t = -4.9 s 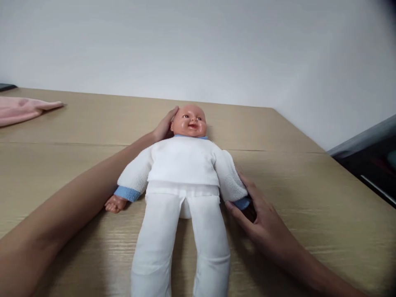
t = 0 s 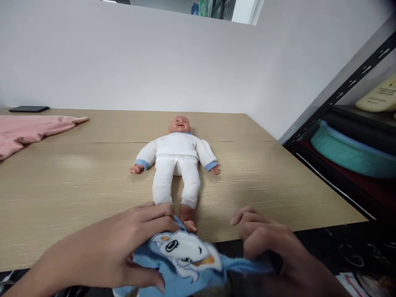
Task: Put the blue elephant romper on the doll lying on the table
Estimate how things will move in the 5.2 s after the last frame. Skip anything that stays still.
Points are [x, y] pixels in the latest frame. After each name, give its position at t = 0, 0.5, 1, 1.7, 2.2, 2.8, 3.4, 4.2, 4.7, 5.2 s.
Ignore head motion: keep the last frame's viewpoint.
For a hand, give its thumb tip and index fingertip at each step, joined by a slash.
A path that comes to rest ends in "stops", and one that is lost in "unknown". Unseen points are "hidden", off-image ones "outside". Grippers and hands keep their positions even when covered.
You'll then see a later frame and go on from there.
blue elephant romper: [183, 264] [173, 259] [184, 251] [180, 244] [173, 243] [167, 236] [172, 225] [178, 212] [179, 202] [179, 213]
left hand: [164, 283]/[184, 237] [170, 246]/[184, 239] [169, 274]/[172, 258] [159, 261]/[184, 240] [140, 244]/[169, 232] [144, 269]/[168, 235] [158, 226]/[159, 219] [153, 216]/[156, 197] [156, 207]/[158, 197] [149, 191]/[153, 190]
right hand: [245, 281]/[250, 271] [198, 292]/[187, 254] outside/[176, 262] outside/[173, 256] outside/[157, 258] [165, 267]/[145, 229] [176, 225]/[164, 221] [175, 212]/[165, 199] [175, 207]/[169, 190] [194, 221]/[207, 213]

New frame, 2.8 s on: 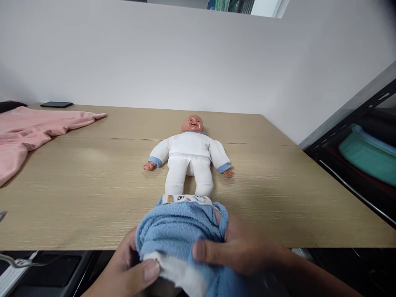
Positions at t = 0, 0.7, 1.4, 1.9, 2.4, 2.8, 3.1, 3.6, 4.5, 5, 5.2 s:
blue elephant romper: [183, 239] [184, 226] [190, 213] [192, 203] [191, 215] [193, 217] [203, 225] [207, 224] [209, 203] [211, 216] [211, 217]
left hand: [160, 272]/[181, 237] [170, 227]/[170, 219] [165, 215]/[168, 196] [169, 206]/[170, 196] [162, 190]/[165, 189] [184, 220]/[193, 177] [202, 223]/[198, 207] [197, 232]/[196, 212] [214, 227]/[211, 213] [199, 220]/[203, 210] [200, 215]/[199, 213]
right hand: [185, 275]/[162, 231] [189, 227]/[176, 222] [187, 214]/[178, 199] [189, 209]/[182, 191] [207, 225]/[221, 218] [205, 204]/[193, 195] [209, 241]/[205, 222] unknown

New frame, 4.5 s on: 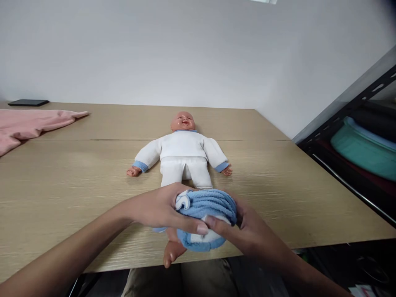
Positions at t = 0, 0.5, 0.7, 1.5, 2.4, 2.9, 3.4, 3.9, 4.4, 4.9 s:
blue elephant romper: [204, 213] [207, 223] [207, 224] [207, 229] [200, 203] [201, 210] [201, 205] [199, 201] [195, 192] [194, 183]
left hand: [210, 246]/[207, 225] [194, 230]/[198, 217] [195, 223]/[193, 220] [189, 232]/[197, 216] [192, 212]/[190, 203] [187, 218]/[202, 199] [204, 223]/[205, 194] [165, 211]/[163, 199] [168, 193]/[169, 196] [166, 171]/[161, 180]
right hand: [202, 228]/[197, 196] [215, 233]/[209, 222] [216, 238]/[208, 225] [212, 244]/[210, 209] [217, 213]/[211, 198] [213, 220]/[210, 198] [219, 219]/[210, 197] [219, 170]/[216, 178] [208, 164]/[208, 167] [210, 159]/[210, 162]

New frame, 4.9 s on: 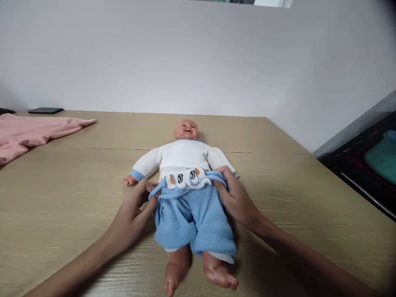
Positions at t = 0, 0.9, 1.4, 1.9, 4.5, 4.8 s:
blue elephant romper: [192, 208] [188, 191] [188, 193] [190, 194] [197, 196] [195, 194]
left hand: [159, 191]/[153, 201] [175, 160]/[172, 166] [160, 187]/[169, 174] [166, 173]/[170, 171] unknown
right hand: [212, 177]/[212, 180] [204, 161]/[206, 165] [214, 188]/[208, 181] unknown

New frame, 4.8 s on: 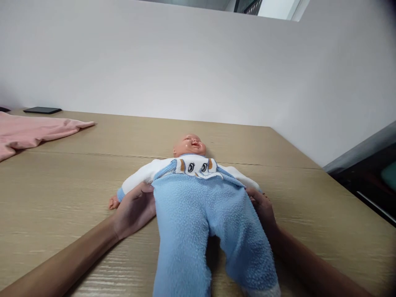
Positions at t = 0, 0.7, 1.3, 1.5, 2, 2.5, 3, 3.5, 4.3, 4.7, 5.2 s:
baby doll in white outfit: [197, 184] [198, 182] [196, 184] [195, 182] [193, 184] [189, 183] [188, 183] [188, 185] [191, 191] [186, 188] [191, 184]
blue elephant romper: [204, 216] [204, 213] [203, 215] [201, 213] [197, 214] [195, 211] [187, 214] [183, 216] [182, 220] [189, 218] [194, 212]
left hand: [158, 188]/[162, 186] [163, 181]/[172, 184] [155, 175]/[172, 178] [156, 171]/[171, 169] [161, 174]/[161, 178] [161, 177]/[157, 182] [162, 183]/[159, 183] [156, 191]/[153, 189] [138, 173]/[138, 175] [148, 159]/[147, 164] [159, 154]/[155, 158]

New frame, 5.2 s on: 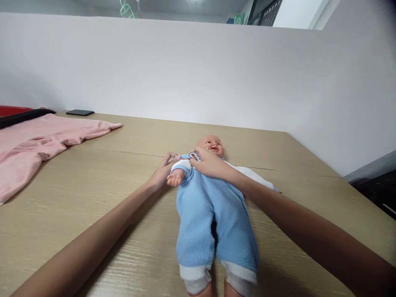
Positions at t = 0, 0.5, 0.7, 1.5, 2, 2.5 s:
left hand: [183, 156]/[178, 159] [193, 155]/[189, 159] [193, 154]/[190, 160] [196, 159]/[194, 158] [195, 164]/[200, 161] [192, 161]/[191, 159]
right hand: [190, 160]/[192, 160] [200, 154]/[200, 151] [200, 156]/[200, 152] [200, 158]/[203, 160] [202, 159]/[209, 162] [248, 184]/[245, 179]

